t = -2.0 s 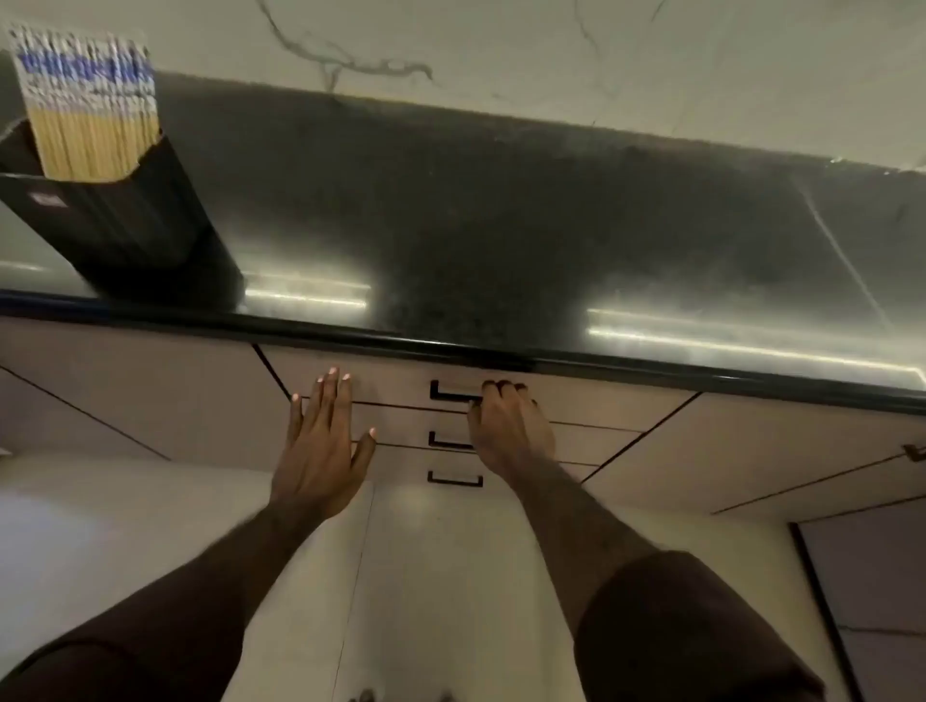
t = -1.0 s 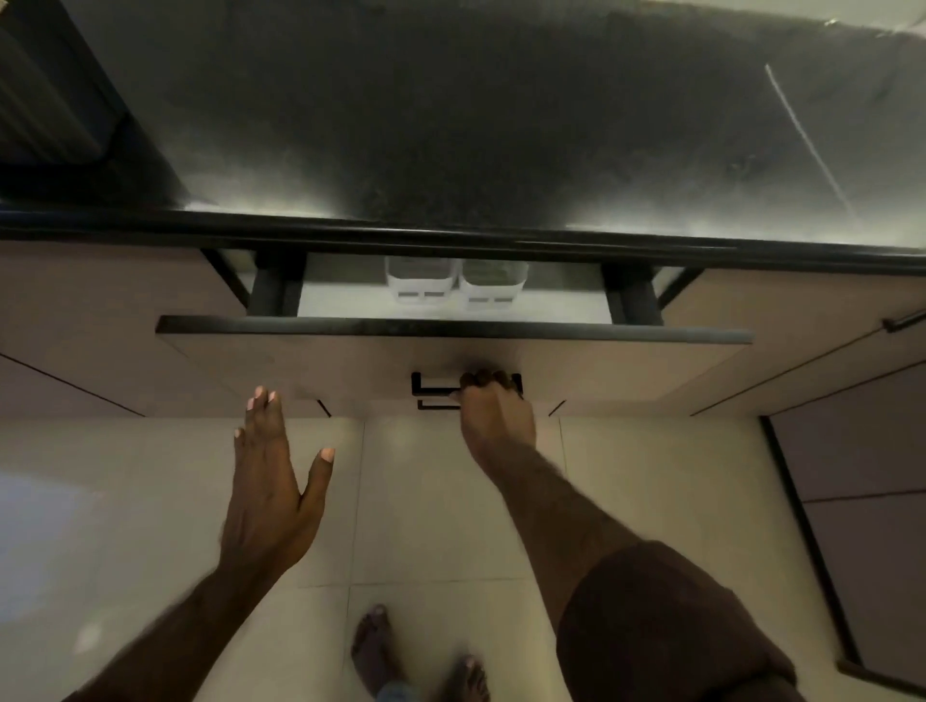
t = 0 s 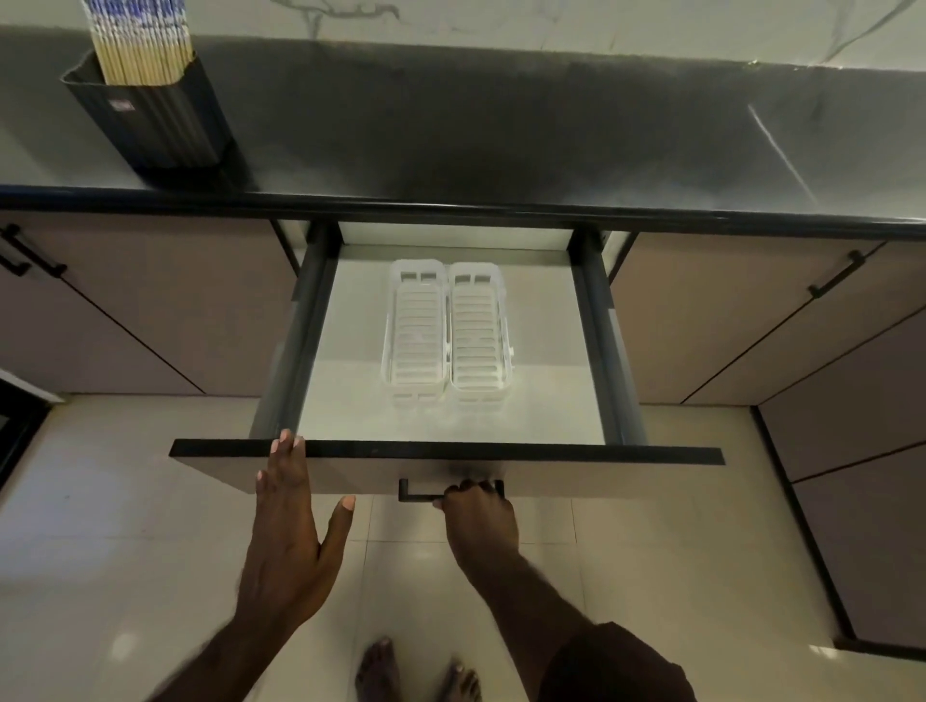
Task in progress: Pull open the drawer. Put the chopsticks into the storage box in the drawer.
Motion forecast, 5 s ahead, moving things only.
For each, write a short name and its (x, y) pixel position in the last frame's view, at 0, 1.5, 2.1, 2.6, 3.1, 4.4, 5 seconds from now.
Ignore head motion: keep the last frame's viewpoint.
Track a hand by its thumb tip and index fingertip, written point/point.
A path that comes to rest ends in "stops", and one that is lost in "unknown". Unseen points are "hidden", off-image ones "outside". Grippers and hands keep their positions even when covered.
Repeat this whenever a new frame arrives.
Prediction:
bunch of blue-patterned wooden chopsticks: hidden (79, 34) (79, 34) (79, 34) (76, 30) outside (146, 102)
left hand: (350, 497)/(301, 437) outside outside outside (100, 20)/(108, 8) outside (157, 1)/outside
right hand: (444, 511)/(446, 497) outside outside/(13, 0) (76, 14)/(89, 11) (92, 30)/(105, 22) outside (220, 231)/(222, 226)

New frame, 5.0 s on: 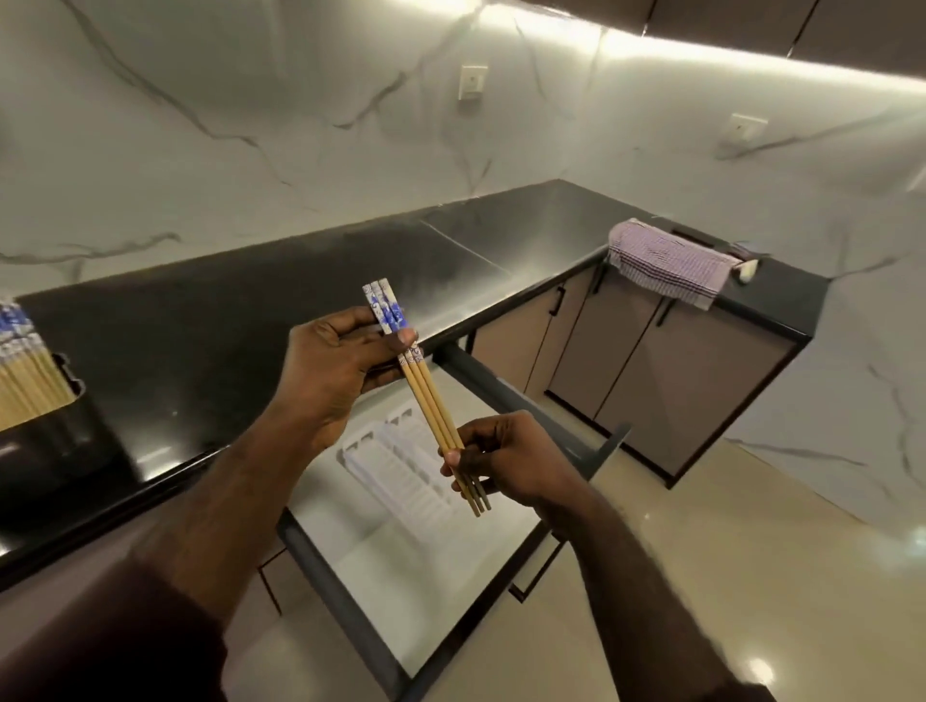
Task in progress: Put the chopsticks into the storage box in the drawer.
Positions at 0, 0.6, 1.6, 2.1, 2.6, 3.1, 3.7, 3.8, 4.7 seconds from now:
bunch of blue-patterned wooden chopsticks: (425, 397) (413, 442) (389, 501) stops
left hand: (409, 338)/(403, 317) (405, 412)/(402, 423) (413, 489)/(391, 467) (405, 479)/(392, 473) (381, 377)/(381, 347) (194, 298)/(183, 256) outside outside outside
right hand: (446, 453)/(440, 451) (434, 467)/(430, 469) (411, 509)/(408, 511) (415, 493)/(408, 489) (414, 375)/(405, 368) (244, 281)/(222, 271) outside outside outside

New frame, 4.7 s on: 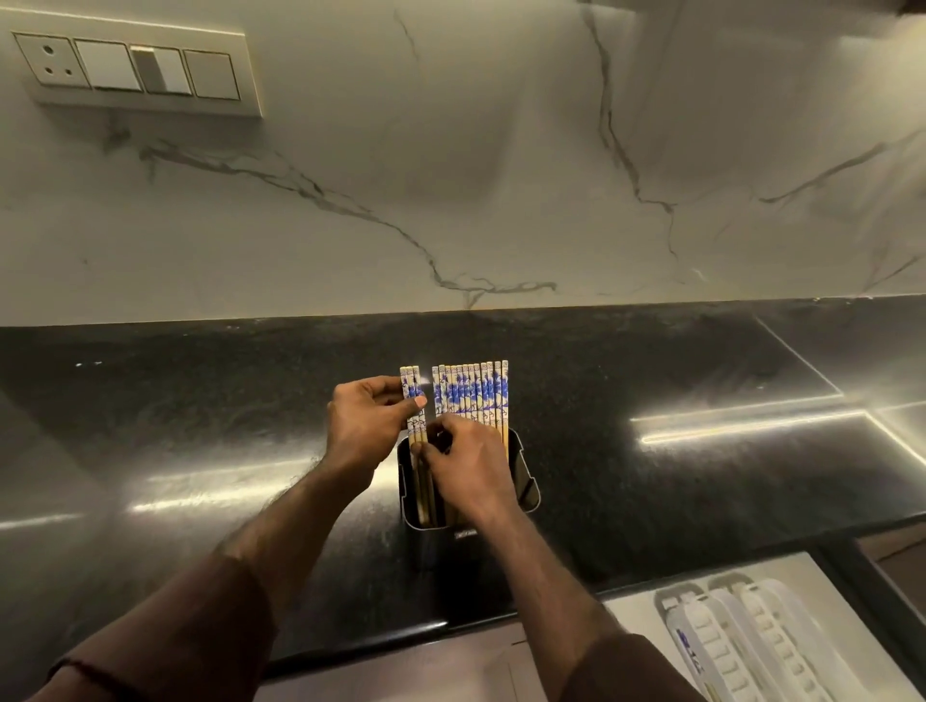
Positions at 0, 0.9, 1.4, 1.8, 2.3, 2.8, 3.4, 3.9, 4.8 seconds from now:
bunch of blue-patterned wooden chopsticks: (418, 441) (841, 590) outside outside outside outside outside outside outside
left hand: (422, 400)/(419, 382) outside/(906, 427) outside outside (753, 676)/(726, 626) outside/(736, 658) outside/(736, 660) outside/(738, 665) outside/(827, 661)
right hand: (416, 439)/(423, 425) (776, 582)/(759, 548) outside outside outside outside outside outside/(745, 690) outside/(862, 678)

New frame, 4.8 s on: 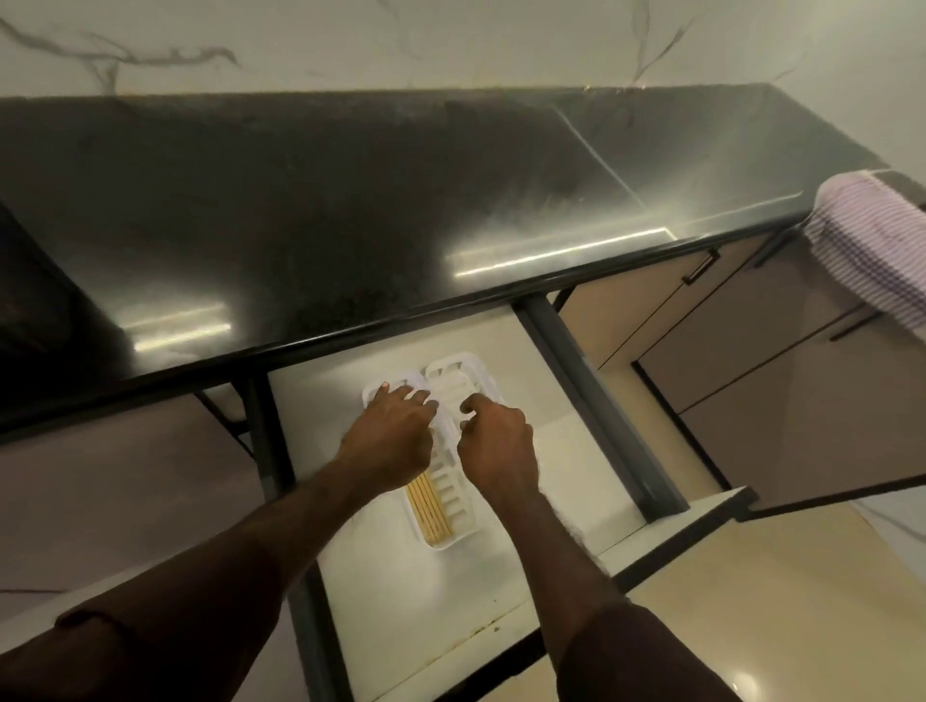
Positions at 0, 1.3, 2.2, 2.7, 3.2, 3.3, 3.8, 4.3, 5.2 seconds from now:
bunch of blue-patterned wooden chopsticks: hidden outside outside outside outside outside (296, 403) (461, 418) (427, 461)
left hand: (435, 430)/(441, 398) outside outside outside outside outside (283, 295)/(310, 244) (459, 357)/(459, 350) (432, 447)/(414, 421)
right hand: (459, 424)/(461, 404) outside outside outside outside outside (305, 455)/(318, 442) (454, 454)/(457, 459) (441, 466)/(442, 470)

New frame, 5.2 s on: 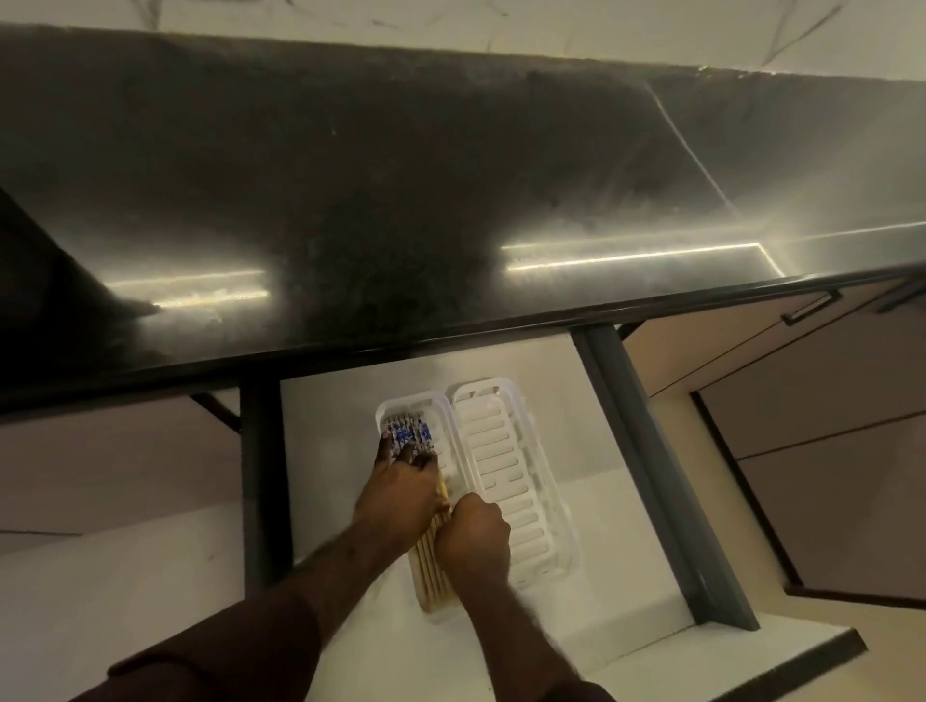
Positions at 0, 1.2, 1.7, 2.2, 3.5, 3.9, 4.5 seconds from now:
bunch of blue-patterned wooden chopsticks: (440, 501) (443, 500) (444, 513) (441, 646) hidden hidden hidden
left hand: (447, 487)/(433, 449) (446, 495)/(441, 449) (461, 501)/(454, 447) (459, 492)/(452, 396) outside outside outside
right hand: (454, 514)/(455, 517) (431, 513)/(444, 494) (443, 507)/(451, 490) (469, 517)/(490, 460) outside outside outside

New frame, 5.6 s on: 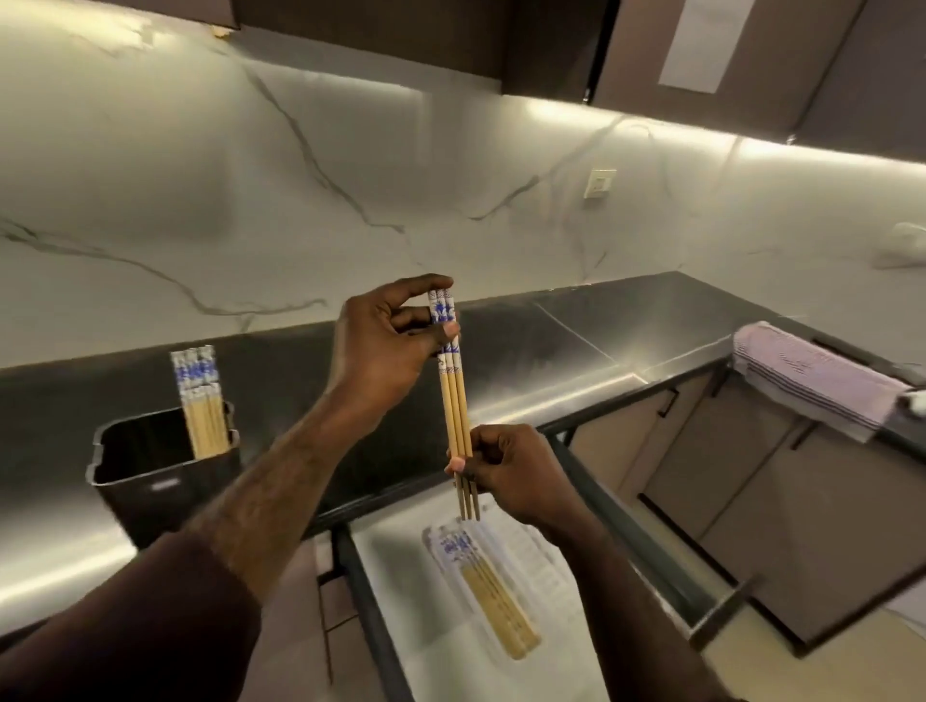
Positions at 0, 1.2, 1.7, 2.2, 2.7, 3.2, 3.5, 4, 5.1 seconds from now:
bunch of blue-patterned wooden chopsticks: (454, 404) (521, 554) (519, 575) (518, 572) (526, 553) stops
left hand: (454, 332)/(445, 281) (514, 533)/(498, 500) (526, 565)/(513, 557) (518, 559)/(508, 559) (532, 537)/(525, 541) (482, 472)/(481, 453) (334, 372)/(333, 339) (119, 343)/(126, 313) (185, 366)/(176, 358)
right hand: (452, 459)/(450, 451) (530, 575)/(538, 585) (530, 582)/(531, 589) (531, 582)/(527, 575) (559, 546)/(548, 534) (522, 471)/(508, 458) (374, 359)/(356, 346) (155, 357)/(146, 343) (181, 405)/(187, 388)

